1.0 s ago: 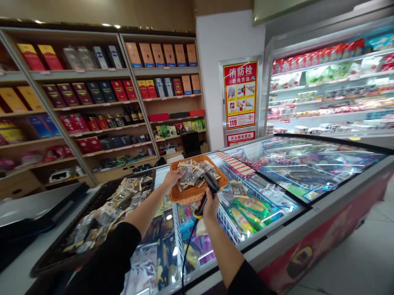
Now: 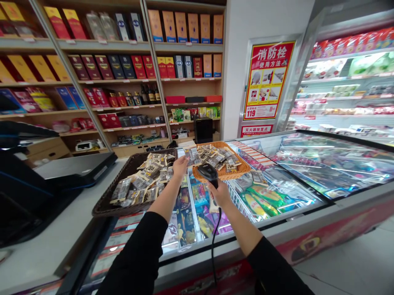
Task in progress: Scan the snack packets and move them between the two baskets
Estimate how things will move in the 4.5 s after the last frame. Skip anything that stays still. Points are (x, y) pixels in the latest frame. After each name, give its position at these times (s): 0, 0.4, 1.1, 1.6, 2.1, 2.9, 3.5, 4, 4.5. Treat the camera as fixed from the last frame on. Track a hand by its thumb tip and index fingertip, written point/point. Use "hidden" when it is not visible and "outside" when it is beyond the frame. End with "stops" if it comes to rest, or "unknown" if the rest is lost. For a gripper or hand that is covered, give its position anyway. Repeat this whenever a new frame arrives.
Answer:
black handheld barcode scanner: (210, 175) (216, 177) (222, 173) (226, 170) (206, 179) (208, 178) (222, 175) (226, 172) (219, 173)
small clear snack packet: (191, 156) (167, 168) hidden hidden hidden hidden hidden hidden hidden
small clear snack packet: hidden hidden (210, 156) (211, 158) (190, 159) (187, 158) hidden hidden hidden
left hand: (189, 156)/(188, 155) (166, 166)/(167, 163) (212, 161)/(212, 161) (211, 157)/(208, 159) (188, 160)/(185, 162) (181, 159)/(182, 156) (183, 161)/(188, 156) (207, 169)/(207, 165) (195, 160)/(195, 159)

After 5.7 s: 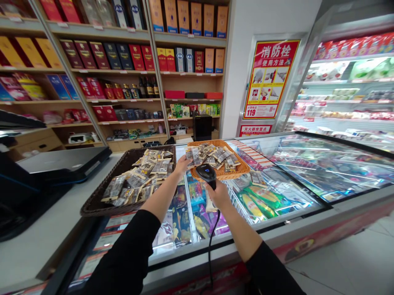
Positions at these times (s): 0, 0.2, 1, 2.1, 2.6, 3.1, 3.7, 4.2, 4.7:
black handheld barcode scanner: (208, 175) (208, 176) (220, 175) (233, 173) (208, 177) (205, 178) (214, 177) (223, 175) (224, 174)
small clear snack packet: (193, 156) (194, 156) (155, 157) hidden hidden hidden hidden hidden hidden
small clear snack packet: hidden hidden hidden (210, 150) (190, 155) (189, 158) (154, 161) hidden hidden
left hand: (194, 160)/(193, 157) (194, 160)/(193, 157) (160, 164)/(163, 160) (214, 154)/(211, 151) (190, 158)/(188, 157) (189, 159)/(188, 157) (157, 165)/(155, 157) (176, 165)/(180, 160) (186, 168)/(188, 169)
right hand: (205, 183)/(205, 185) (205, 183)/(205, 186) (217, 174)/(217, 180) (233, 170)/(229, 175) (205, 185)/(207, 188) (203, 186)/(204, 187) (211, 178)/(212, 184) (220, 173)/(219, 177) (221, 172)/(219, 177)

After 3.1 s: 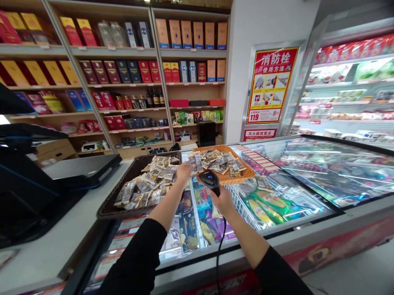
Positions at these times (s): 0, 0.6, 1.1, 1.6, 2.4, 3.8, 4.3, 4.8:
black handheld barcode scanner: (211, 182) (220, 181) (228, 180) (229, 179) (220, 179) (221, 181) (239, 177) (232, 178)
small clear snack packet: (195, 163) (162, 167) hidden hidden hidden hidden hidden hidden
small clear snack packet: hidden hidden hidden hidden (199, 166) (158, 172) hidden hidden
left hand: (195, 164)/(194, 162) (165, 171)/(163, 163) (183, 170)/(186, 165) (192, 173)/(194, 173) (195, 162)/(193, 163) (159, 176)/(162, 176) (204, 166)/(207, 166) (241, 160)/(236, 161)
right hand: (209, 190)/(210, 191) (217, 183)/(217, 188) (226, 177)/(224, 182) (227, 177)/(224, 181) (216, 182)/(217, 189) (217, 183)/(219, 189) (239, 174)/(236, 180) unknown

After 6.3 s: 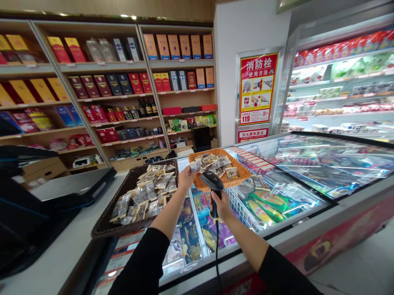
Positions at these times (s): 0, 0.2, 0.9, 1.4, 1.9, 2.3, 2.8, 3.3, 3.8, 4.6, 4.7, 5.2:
black handheld barcode scanner: (214, 185) (217, 186) (250, 176) (249, 176) (234, 172) (218, 179) (215, 182) (222, 181) (234, 177) (236, 177) (237, 177) (215, 182)
small clear snack packet: (196, 166) (164, 170) hidden hidden hidden hidden hidden hidden hidden hidden hidden hidden
small clear snack packet: hidden hidden hidden (224, 165) (194, 166) (195, 168) (194, 172) (172, 169) hidden hidden hidden hidden
small clear snack packet: hidden hidden hidden hidden hidden hidden hidden hidden hidden (202, 164) (201, 164) (192, 166)
left hand: (194, 173)/(196, 167) (175, 174)/(178, 167) (225, 169)/(225, 170) (229, 172)/(224, 169) (194, 162)/(193, 171) (196, 175)/(193, 172) (196, 176)/(196, 172) (173, 173)/(180, 167) (174, 174)/(167, 169) (203, 169)/(202, 166) unknown
right hand: (211, 191)/(211, 197) (214, 189)/(214, 194) (247, 172)/(248, 179) (247, 172)/(247, 179) (231, 172)/(230, 178) (215, 186)/(216, 194) (214, 188)/(213, 199) (220, 182)/(218, 186) (233, 175)/(232, 181) (235, 174)/(233, 179) (235, 174)/(233, 179) (212, 189)/(214, 194)

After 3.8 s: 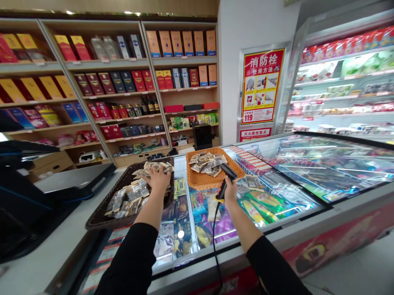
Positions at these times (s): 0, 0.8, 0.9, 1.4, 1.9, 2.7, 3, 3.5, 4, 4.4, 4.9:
black handheld barcode scanner: (227, 177) (230, 177) (231, 177) (207, 182) (202, 184) (217, 179) (225, 177) (225, 177) (215, 177) (205, 183) (205, 183)
small clear snack packet: hidden (199, 163) (197, 163) (187, 165) (187, 166) (143, 187) hidden hidden hidden hidden hidden
small clear snack packet: hidden hidden hidden hidden hidden hidden hidden (201, 163) (199, 162) (189, 164) (190, 165)
left hand: (169, 172)/(163, 167) (199, 168)/(198, 165) unknown
right hand: (226, 175)/(225, 180) (229, 174)/(227, 179) (229, 174)/(227, 179) (203, 188)/(206, 193) (201, 190)/(203, 195) (213, 180)/(214, 186) (221, 176)/(223, 183) (221, 176)/(221, 181) (212, 180)/(213, 186) (203, 190)/(204, 192) (203, 190)/(204, 194)

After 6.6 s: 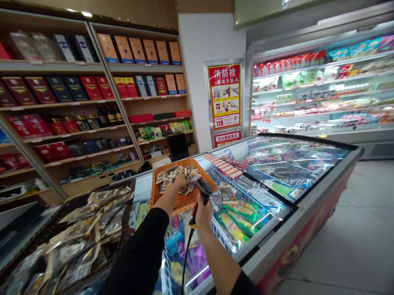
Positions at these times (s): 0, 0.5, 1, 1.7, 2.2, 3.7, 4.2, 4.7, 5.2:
black handheld barcode scanner: (194, 198) (183, 202) (161, 221) (162, 219) (178, 213) (167, 218) (159, 232) (159, 231) (167, 227)
small clear snack packet: (185, 176) (160, 184) (140, 195) (138, 196) (72, 234) hidden hidden hidden hidden
small clear snack packet: hidden hidden hidden hidden hidden hidden (142, 206) (143, 205) (94, 226)
left hand: (195, 177)/(190, 178) (161, 186)/(158, 187) (141, 195)/(141, 198) (137, 195)/(137, 196) (90, 240)/(100, 241) unknown

